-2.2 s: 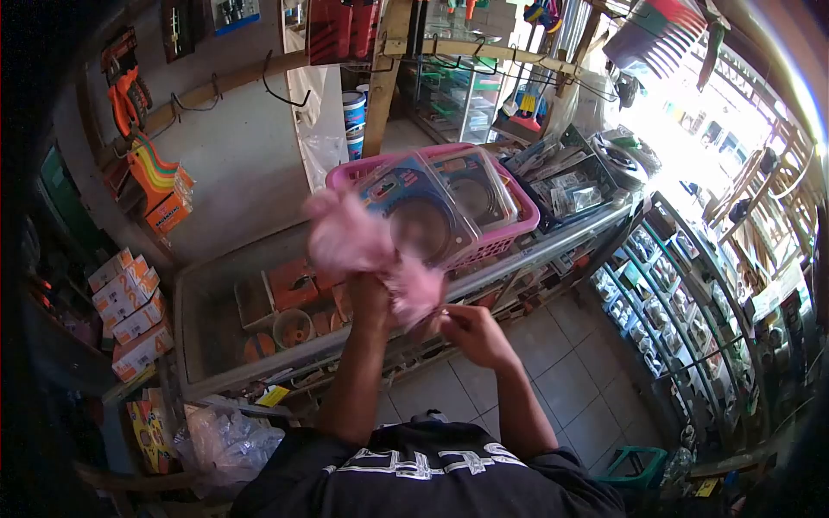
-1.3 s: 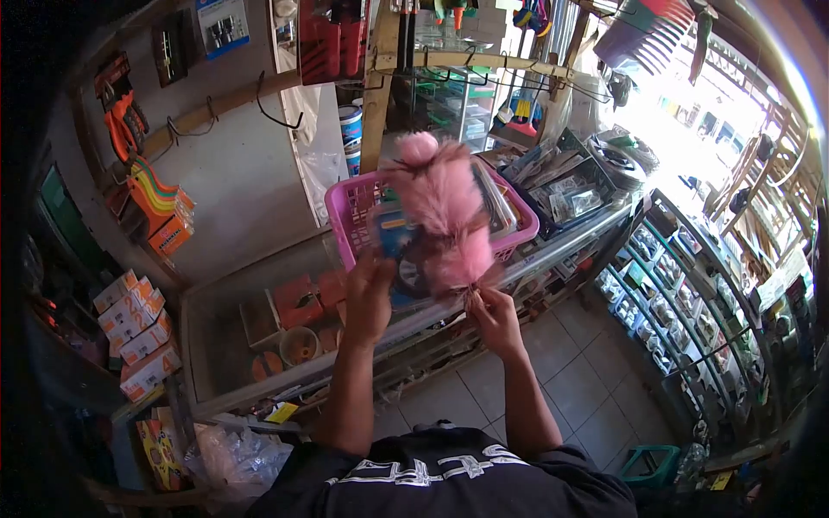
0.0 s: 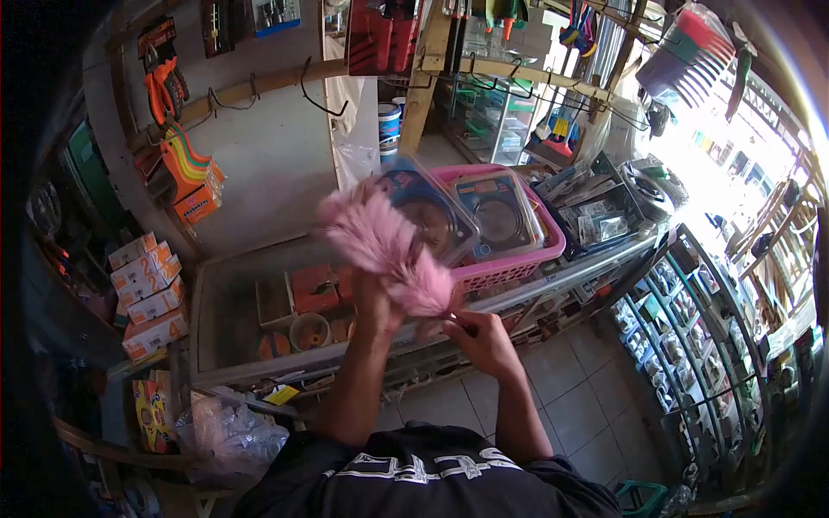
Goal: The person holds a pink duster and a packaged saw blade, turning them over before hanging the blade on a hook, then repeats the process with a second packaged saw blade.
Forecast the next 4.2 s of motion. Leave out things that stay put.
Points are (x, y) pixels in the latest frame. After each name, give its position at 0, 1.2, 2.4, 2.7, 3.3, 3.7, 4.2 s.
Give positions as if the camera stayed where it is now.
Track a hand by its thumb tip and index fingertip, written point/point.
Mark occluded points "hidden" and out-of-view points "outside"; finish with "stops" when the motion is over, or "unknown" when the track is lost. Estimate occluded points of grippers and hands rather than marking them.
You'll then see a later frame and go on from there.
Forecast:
pink feather duster: (395, 259) (425, 284) (542, 233) (552, 223) (613, 277) (578, 250) (490, 281)
blue packaged saw blade: (421, 216) (427, 233) (476, 269) (506, 306) (532, 305) (505, 271) (517, 254)
left hand: (372, 249)/(395, 238) (382, 257)/(391, 248) (435, 263)/(443, 250) (482, 270)/(478, 254) (495, 293)/(522, 304) (487, 292)/(493, 270) (479, 291)/(487, 269)
right hand: (448, 328)/(448, 322) (488, 322)/(489, 315) (527, 299)/(508, 312) (513, 316)/(503, 302) (549, 312)/(552, 309) (545, 323)/(544, 324) (540, 344)/(537, 350)

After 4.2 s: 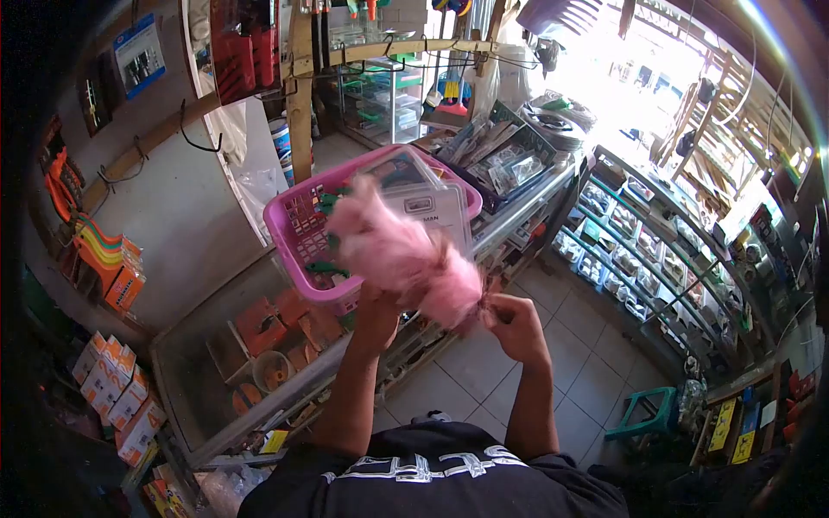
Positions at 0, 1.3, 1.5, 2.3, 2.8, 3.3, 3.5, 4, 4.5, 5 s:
pink feather duster: (414, 262) (475, 238) (475, 236) (505, 214) (500, 202) (447, 253) (471, 211) (523, 161) (524, 188) (489, 237)
blue packaged saw blade: (431, 227) (431, 248) (442, 245) (467, 228) (473, 230) (471, 210) (439, 223) (473, 257) (460, 237) (473, 240)
left hand: (406, 275)/(407, 251) (426, 279)/(425, 254) (444, 268)/(443, 244) (462, 254)/(460, 230) (473, 255)/(466, 232) (451, 264)/(444, 242) (448, 245)/(443, 226) (448, 260)/(439, 245) (458, 269)/(436, 242) (472, 246)/(449, 228)
right hand: (486, 306)/(486, 311) (502, 313)/(503, 319) (502, 315)/(503, 308) (526, 288)/(523, 285) (522, 273)/(517, 268) (510, 282)/(513, 283) (513, 277)/(511, 272) (514, 241)/(509, 237) (490, 252)/(483, 246) (538, 282)/(537, 280)

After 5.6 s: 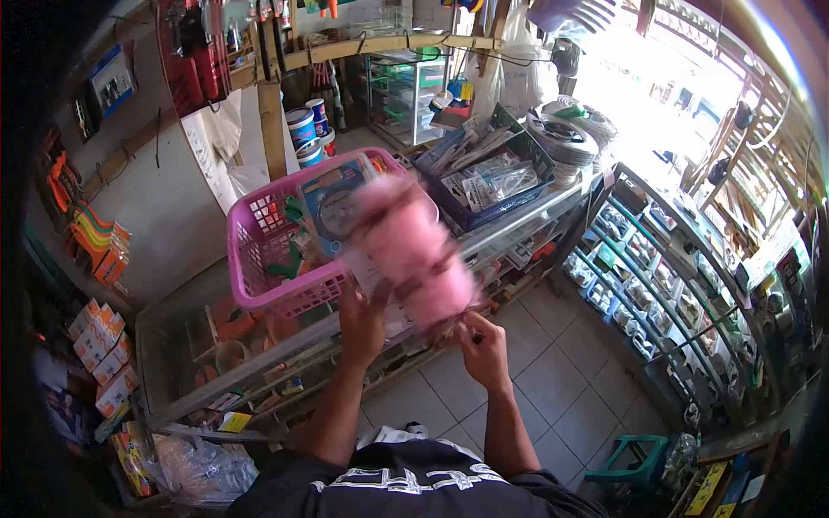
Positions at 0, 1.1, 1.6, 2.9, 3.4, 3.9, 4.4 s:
pink feather duster: (414, 259) (315, 336) (239, 365) (252, 385) (234, 393) (245, 509) (250, 498)
blue packaged saw blade: (376, 265) (254, 364) (217, 415) (219, 485) (253, 517) (225, 470) (234, 496)
left hand: (388, 281)/(376, 259) (244, 366)/(229, 333) (192, 415)/(205, 393) (225, 500)/(216, 485) outside outside/(226, 500) outside
right hand: (456, 325)/(462, 327) (366, 413)/(375, 414) (287, 430)/(296, 423) (315, 455)/(318, 457) (297, 496)/(300, 490) outside/(320, 511) outside/(333, 506)

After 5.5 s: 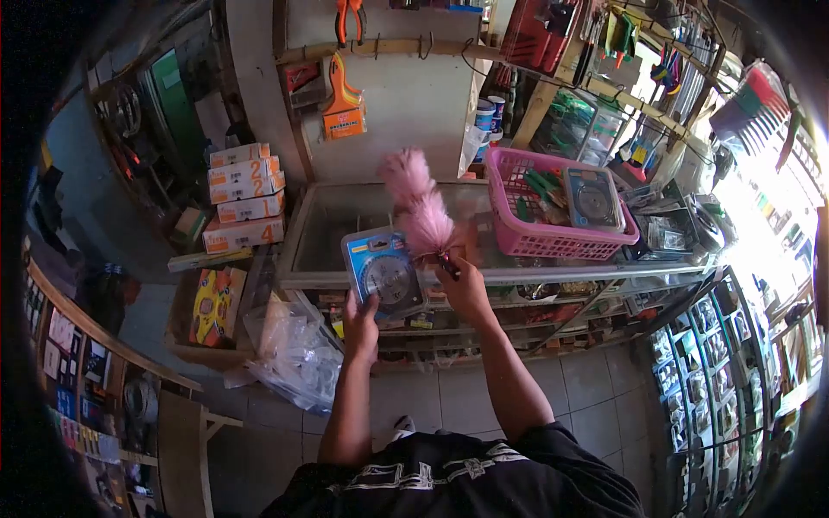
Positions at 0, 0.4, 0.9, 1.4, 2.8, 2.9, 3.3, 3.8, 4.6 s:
blue packaged saw blade: (383, 273) (361, 259) (352, 194) (358, 89) outside outside outside outside outside
left hand: (375, 291)/(369, 282) (351, 281)/(348, 272) (328, 215)/(329, 203) (329, 103)/(325, 80) outside outside outside outside (286, 1)/outside
right hand: (438, 267)/(445, 268) (427, 260)/(438, 252) (400, 184)/(399, 179) (406, 112)/(411, 73) outside outside outside outside (325, 5)/outside

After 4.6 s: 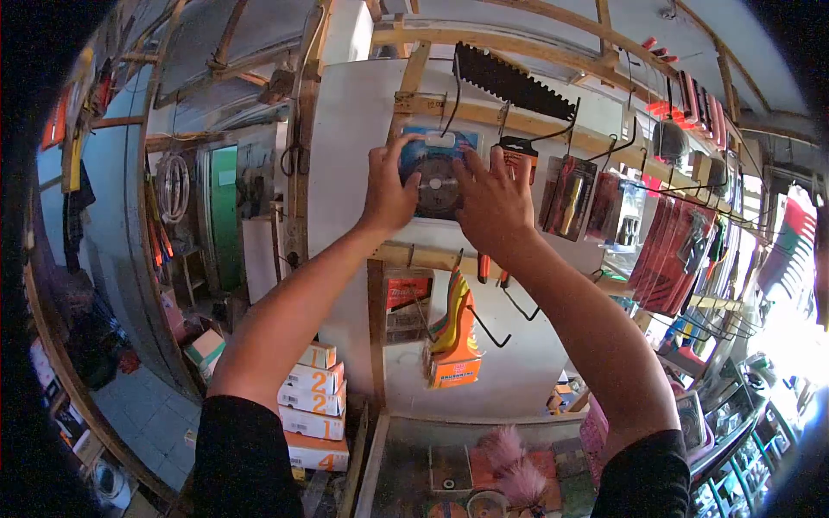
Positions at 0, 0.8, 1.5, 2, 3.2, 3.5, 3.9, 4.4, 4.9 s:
left hand: (414, 175)/(415, 135) (407, 187)/(420, 140) (465, 280)/(487, 220) (614, 422)/(633, 374) (676, 445)/(675, 422) (679, 450)/(676, 427) (677, 445)/(668, 429) (677, 436)/(673, 432) (685, 438)/(676, 426)
right hand: (471, 206)/(464, 158) (466, 188)/(453, 152) (520, 267)/(506, 205) (645, 394)/(652, 350) (697, 456)/(710, 424) stops

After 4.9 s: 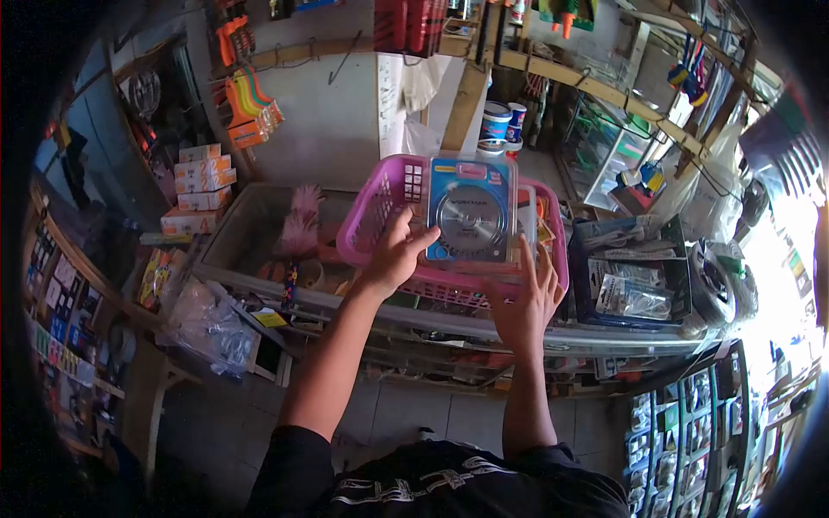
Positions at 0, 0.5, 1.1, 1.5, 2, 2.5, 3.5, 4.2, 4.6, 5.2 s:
pink feather duster: (299, 231) (299, 231) (299, 233) (272, 213) (279, 228) (253, 242) (217, 251) (228, 250) (231, 239) (248, 250)
blue packaged saw blade: (470, 214) (338, 245) (218, 269) (216, 255) (228, 247) (234, 250) (223, 224) (224, 220) (214, 222) (188, 237)
left hand: (437, 230)/(434, 208) (287, 274)/(294, 264) (201, 291)/(206, 283) (190, 271)/(202, 263) (202, 265)/(210, 260) (209, 267)/(217, 260) (194, 260)/(206, 251) (189, 258)/(199, 247) (179, 257)/(193, 245) (171, 261)/(179, 249)
right hand: (487, 282)/(525, 238) (368, 289)/(369, 283) (274, 265)/(294, 254) (256, 280)/(260, 274) (263, 284)/(269, 275) (251, 289)/(258, 281) (222, 292)/(228, 289) (232, 292)/(239, 287) (231, 282)/(241, 277) (246, 298)/(253, 293)

